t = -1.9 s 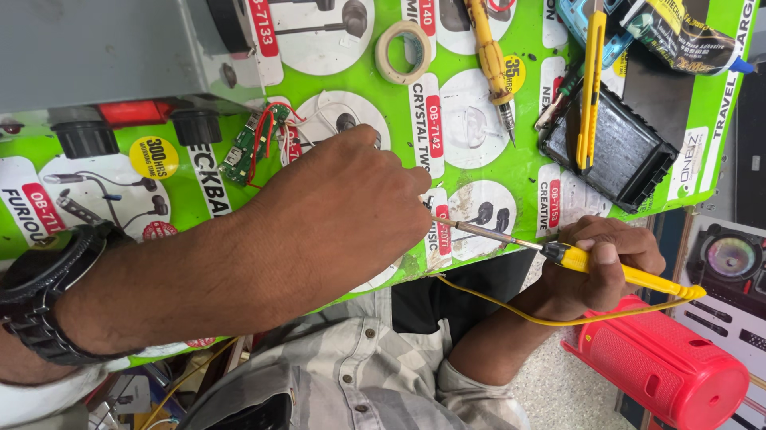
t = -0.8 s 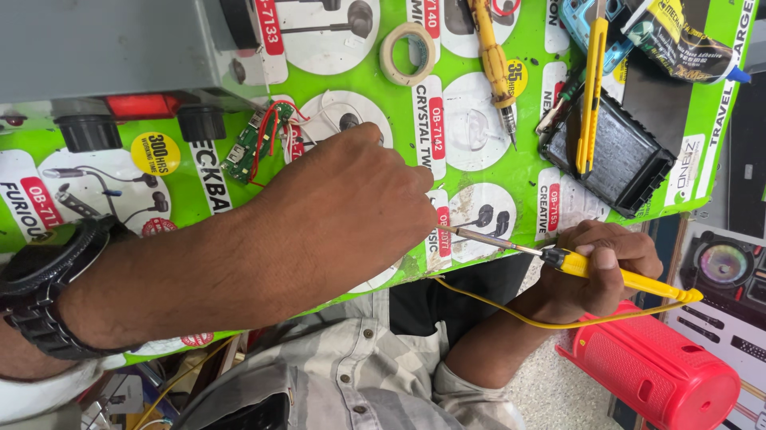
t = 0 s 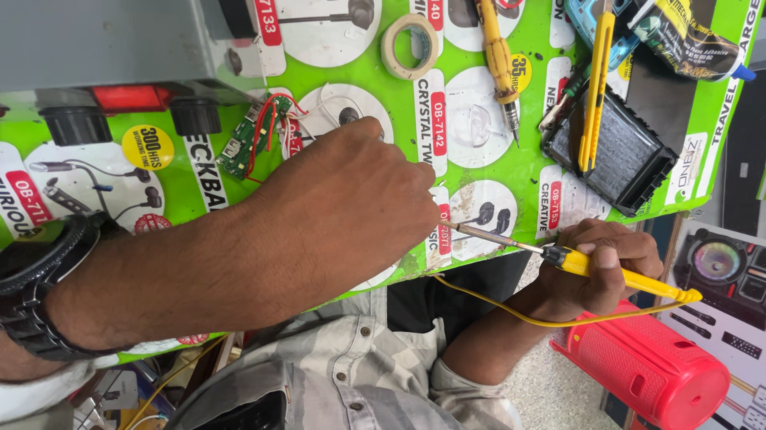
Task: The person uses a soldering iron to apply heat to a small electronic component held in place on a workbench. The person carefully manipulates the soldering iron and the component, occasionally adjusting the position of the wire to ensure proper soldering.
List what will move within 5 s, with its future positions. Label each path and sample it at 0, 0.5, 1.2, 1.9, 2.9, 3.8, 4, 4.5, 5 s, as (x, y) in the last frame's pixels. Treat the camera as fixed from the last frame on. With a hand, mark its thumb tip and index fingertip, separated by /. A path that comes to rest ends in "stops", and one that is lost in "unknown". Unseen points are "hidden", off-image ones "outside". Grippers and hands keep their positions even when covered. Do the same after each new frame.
yellow soldering iron: (572, 260) (571, 261) (573, 260) (573, 260) (572, 260) (581, 261) (583, 262) (584, 263) (611, 252)
roll of masking tape: (409, 47) (409, 47) (409, 47) (409, 47) (409, 47) (409, 47) (409, 47) (426, 36) (426, 49)
left hand: (369, 230)/(361, 222) (370, 232)/(365, 223) (368, 233)/(365, 222) (371, 231)/(365, 221) (364, 238)/(358, 230) (376, 219)/(363, 219) (384, 225)/(380, 223) (414, 111)/(431, 74) (396, 101)/(408, 78)
right hand: (611, 251)/(606, 253) (612, 252)/(604, 254) (612, 250)/(605, 254) (612, 251)/(605, 252) (612, 252)/(606, 255) (623, 255)/(610, 257) (628, 253)/(613, 259) (633, 255)/(615, 258) (678, 285)/(632, 250)

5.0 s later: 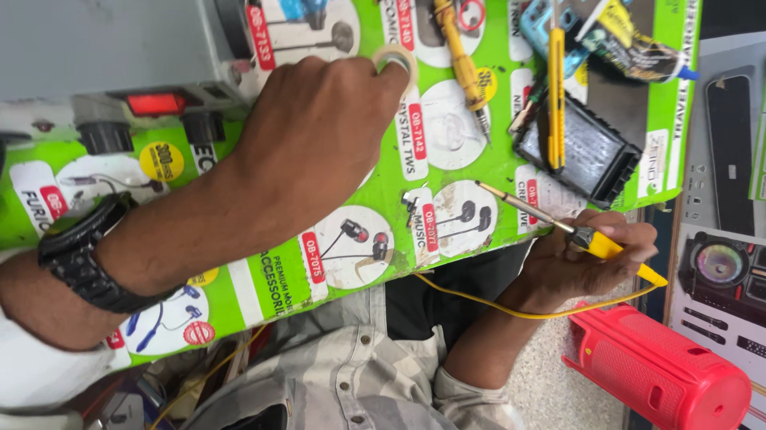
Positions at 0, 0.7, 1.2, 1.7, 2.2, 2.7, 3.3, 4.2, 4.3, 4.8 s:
yellow soldering iron: (586, 239) (627, 216) (541, 151) (541, 142) (530, 133) (527, 124) (513, 130) (510, 137) (508, 142) (601, 153)
roll of masking tape: (394, 68) (467, 132) (454, 153) (443, 146) (434, 142) (425, 133) (420, 135) (431, 133) (428, 131) (484, 131)
left hand: (367, 107)/(375, 88) (459, 157)/(484, 131) (434, 174)/(488, 155) (408, 175)/(477, 149) (405, 179)/(467, 153) (414, 173)/(467, 146) (415, 177)/(461, 150) (432, 180)/(473, 150) (435, 181)/(469, 150) (455, 167)/(530, 146)
right hand: (649, 262)/(606, 235) (607, 278)/(595, 241) (455, 178)/(508, 195) (460, 176)/(509, 191) (461, 170)/(503, 185) (457, 160)/(506, 175) (456, 161)/(494, 184) (451, 164)/(492, 182) (451, 160)/(490, 189) (481, 178)/(547, 195)

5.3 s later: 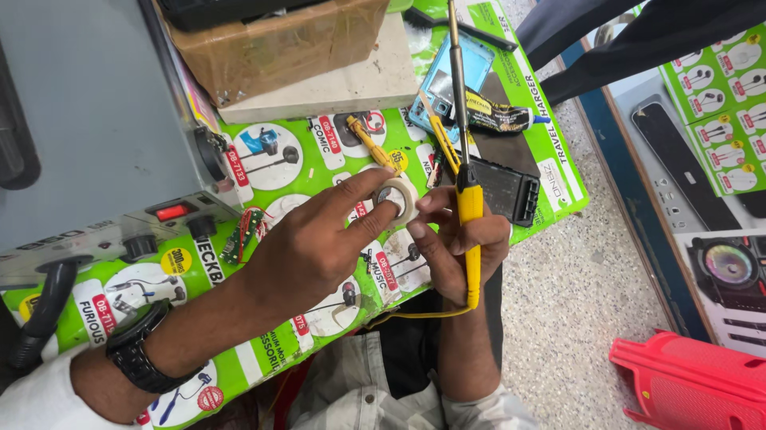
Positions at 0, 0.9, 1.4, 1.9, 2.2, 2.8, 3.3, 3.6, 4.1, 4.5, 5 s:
yellow soldering iron: (468, 191) (461, 193) (458, 190) (452, 195) (470, 186) (458, 190) (472, 197) (480, 209) (561, 261) (537, 204) (468, 205)
roll of masking tape: (396, 201) (394, 201) (395, 205) (390, 207) (389, 195) (392, 205) (379, 220) (373, 230) (321, 191) hidden hidden
left hand: (362, 230)/(390, 199) (363, 232)/(387, 198) (360, 238)/(385, 203) (372, 234)/(379, 205) (374, 225)/(378, 195) (392, 237)/(383, 213) (408, 234)/(386, 212) (406, 234)/(404, 224) (366, 186)/(362, 179) (366, 206)/(376, 140) (410, 243)/(416, 184)
right hand: (412, 227)/(460, 232) (420, 215)/(455, 230) (416, 219)/(458, 234) (410, 227)/(448, 236) (407, 221)/(458, 226) (412, 217)/(449, 229) (423, 226)/(462, 238) (423, 234)/(464, 251) (511, 270)/(540, 277) (483, 218)/(515, 241) (436, 223)/(460, 245)

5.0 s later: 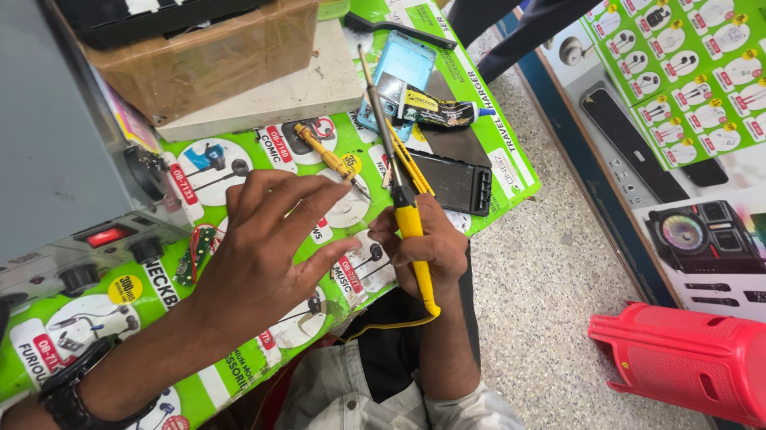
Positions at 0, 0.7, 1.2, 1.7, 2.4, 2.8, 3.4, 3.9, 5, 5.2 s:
yellow soldering iron: (406, 209) (389, 215) (401, 220) (407, 215) (389, 225) (388, 231) (540, 203) (531, 199) (534, 192) (536, 191)
left hand: (348, 253)/(346, 195) (338, 253)/(333, 241) (336, 250)/(325, 246) (341, 253)/(341, 224) (337, 259)/(335, 246) (330, 258)/(324, 249) (309, 251)/(305, 244) (322, 271)/(319, 271) (326, 271)/(325, 258) (325, 271)/(318, 258)
right hand: (376, 229)/(399, 251) (358, 239)/(388, 255) (352, 241)/(394, 257) (363, 235)/(404, 253) (355, 251)/(385, 264) (347, 250)/(382, 268) (481, 214)/(512, 232) (477, 214)/(508, 232) (481, 208)/(513, 227) (482, 209)/(514, 228)

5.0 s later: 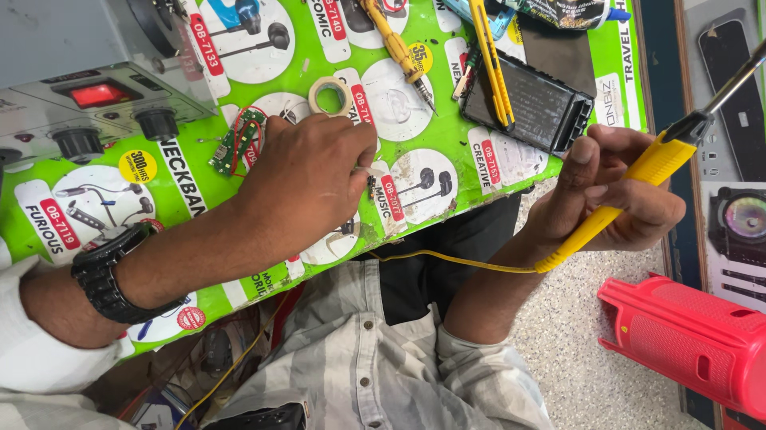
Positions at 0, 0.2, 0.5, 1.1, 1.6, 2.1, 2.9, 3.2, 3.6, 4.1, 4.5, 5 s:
yellow soldering iron: (679, 141) (680, 140) (673, 141) (682, 144) (683, 144) (677, 146) (669, 147) (705, 150) (637, 186) (561, 217) (537, 225) (545, 212)
left hand: (358, 179)/(358, 164) (357, 179)/(352, 162) (356, 196)/(348, 161) (358, 175)/(350, 181) (363, 177)/(343, 164) (331, 184)/(351, 181) (345, 192)/(352, 179) (348, 187)/(344, 180) (341, 186)/(339, 180) (334, 187)/(339, 183) stops
right hand: (590, 146)/(619, 180) (590, 148)/(618, 182) (587, 147)/(614, 178) (590, 149)/(621, 184) (593, 150)/(621, 183) (588, 152)/(620, 186) (593, 154)/(622, 186) (689, 207)/(742, 166) (688, 226)/(652, 185) (626, 216)/(597, 212) (585, 221)/(558, 212) (593, 227)/(561, 210)

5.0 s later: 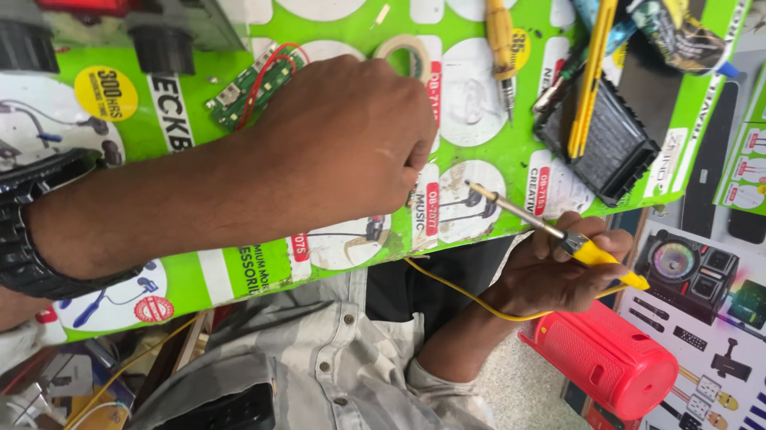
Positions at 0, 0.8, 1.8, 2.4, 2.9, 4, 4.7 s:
yellow soldering iron: (577, 245) (553, 247) stops
left hand: (388, 174)/(392, 170) (382, 171)/(387, 166) (382, 175)/(377, 155) (388, 177)/(381, 146) (389, 172)/(394, 168) stops
right hand: (626, 273)/(593, 246) (604, 258)/(578, 242) (601, 256)/(577, 240) (602, 257)/(577, 242) (601, 249)/(572, 240) stops

